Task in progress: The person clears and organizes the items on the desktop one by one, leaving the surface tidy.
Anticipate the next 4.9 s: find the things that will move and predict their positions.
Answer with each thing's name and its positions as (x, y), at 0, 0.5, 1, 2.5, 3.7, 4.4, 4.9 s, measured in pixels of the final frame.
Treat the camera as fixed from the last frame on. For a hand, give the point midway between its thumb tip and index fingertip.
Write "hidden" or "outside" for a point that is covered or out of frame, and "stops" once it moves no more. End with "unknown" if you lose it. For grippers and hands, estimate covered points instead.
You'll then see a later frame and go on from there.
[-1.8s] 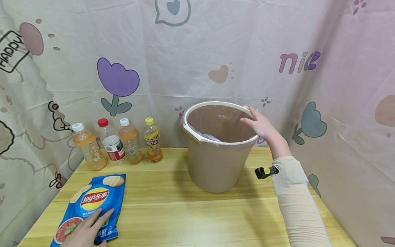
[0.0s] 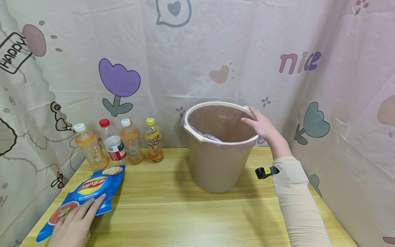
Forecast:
blue Lay's chip bag: (86, 197) (93, 189) (103, 183) (134, 132) (169, 128) (184, 126) (193, 129)
left hand: (94, 216) (93, 213) (98, 201) (123, 157) (156, 137) (170, 133) (177, 133)

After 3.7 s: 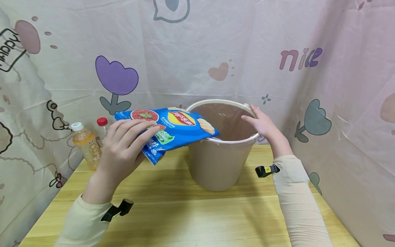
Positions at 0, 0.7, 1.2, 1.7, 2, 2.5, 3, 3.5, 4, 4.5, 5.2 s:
blue Lay's chip bag: (167, 127) (182, 125) (192, 128) (203, 130) (208, 130) (214, 131) (218, 131) (213, 133) (207, 135) stops
left hand: (154, 136) (168, 132) (176, 132) (183, 129) (188, 126) (201, 126) (214, 133) (213, 138) (200, 141) (177, 139) (148, 133)

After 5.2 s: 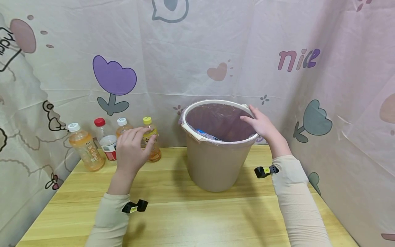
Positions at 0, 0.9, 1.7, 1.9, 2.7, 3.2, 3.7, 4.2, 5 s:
yellow-capped plastic bottle: (151, 139) (151, 139) (151, 139) (151, 139) (153, 140) (153, 141) (156, 141) (161, 134) (168, 120)
left hand: (147, 133) (141, 129) (142, 130) (142, 131) (144, 133) (146, 136) (149, 137) (152, 133) (153, 121)

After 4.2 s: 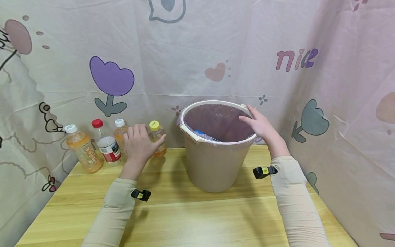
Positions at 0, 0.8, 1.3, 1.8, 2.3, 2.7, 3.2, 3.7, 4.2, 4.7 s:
yellow-capped plastic bottle: (157, 139) (159, 126) (161, 118) (164, 112) (172, 111) (181, 114) (188, 117) (191, 116) (193, 117) (207, 128)
left hand: (150, 134) (151, 123) (151, 118) (153, 115) (161, 118) (170, 124) (179, 127) (182, 126) (183, 126) (188, 130)

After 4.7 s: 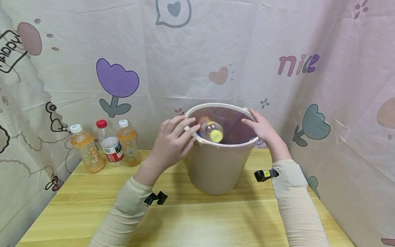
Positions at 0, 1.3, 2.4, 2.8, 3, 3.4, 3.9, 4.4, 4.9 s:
yellow-capped plastic bottle: (210, 130) (229, 141) stops
left hand: (192, 132) (181, 142) (144, 141) (131, 140) (127, 139) (119, 137) (117, 135) (119, 134) (122, 134)

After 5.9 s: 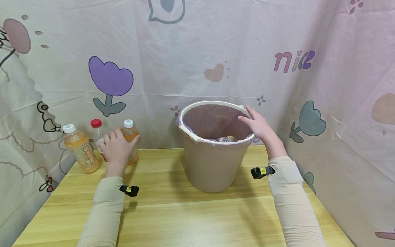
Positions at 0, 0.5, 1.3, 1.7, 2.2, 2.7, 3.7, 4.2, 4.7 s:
white-capped orange plastic bottle: (131, 141) (135, 142) (142, 139) (146, 136) (150, 129) (156, 121) (173, 113) (182, 116) (187, 117)
left hand: (122, 135) (129, 137) (139, 136) (144, 134) (149, 128) (155, 123) (173, 126) (180, 130) (183, 129)

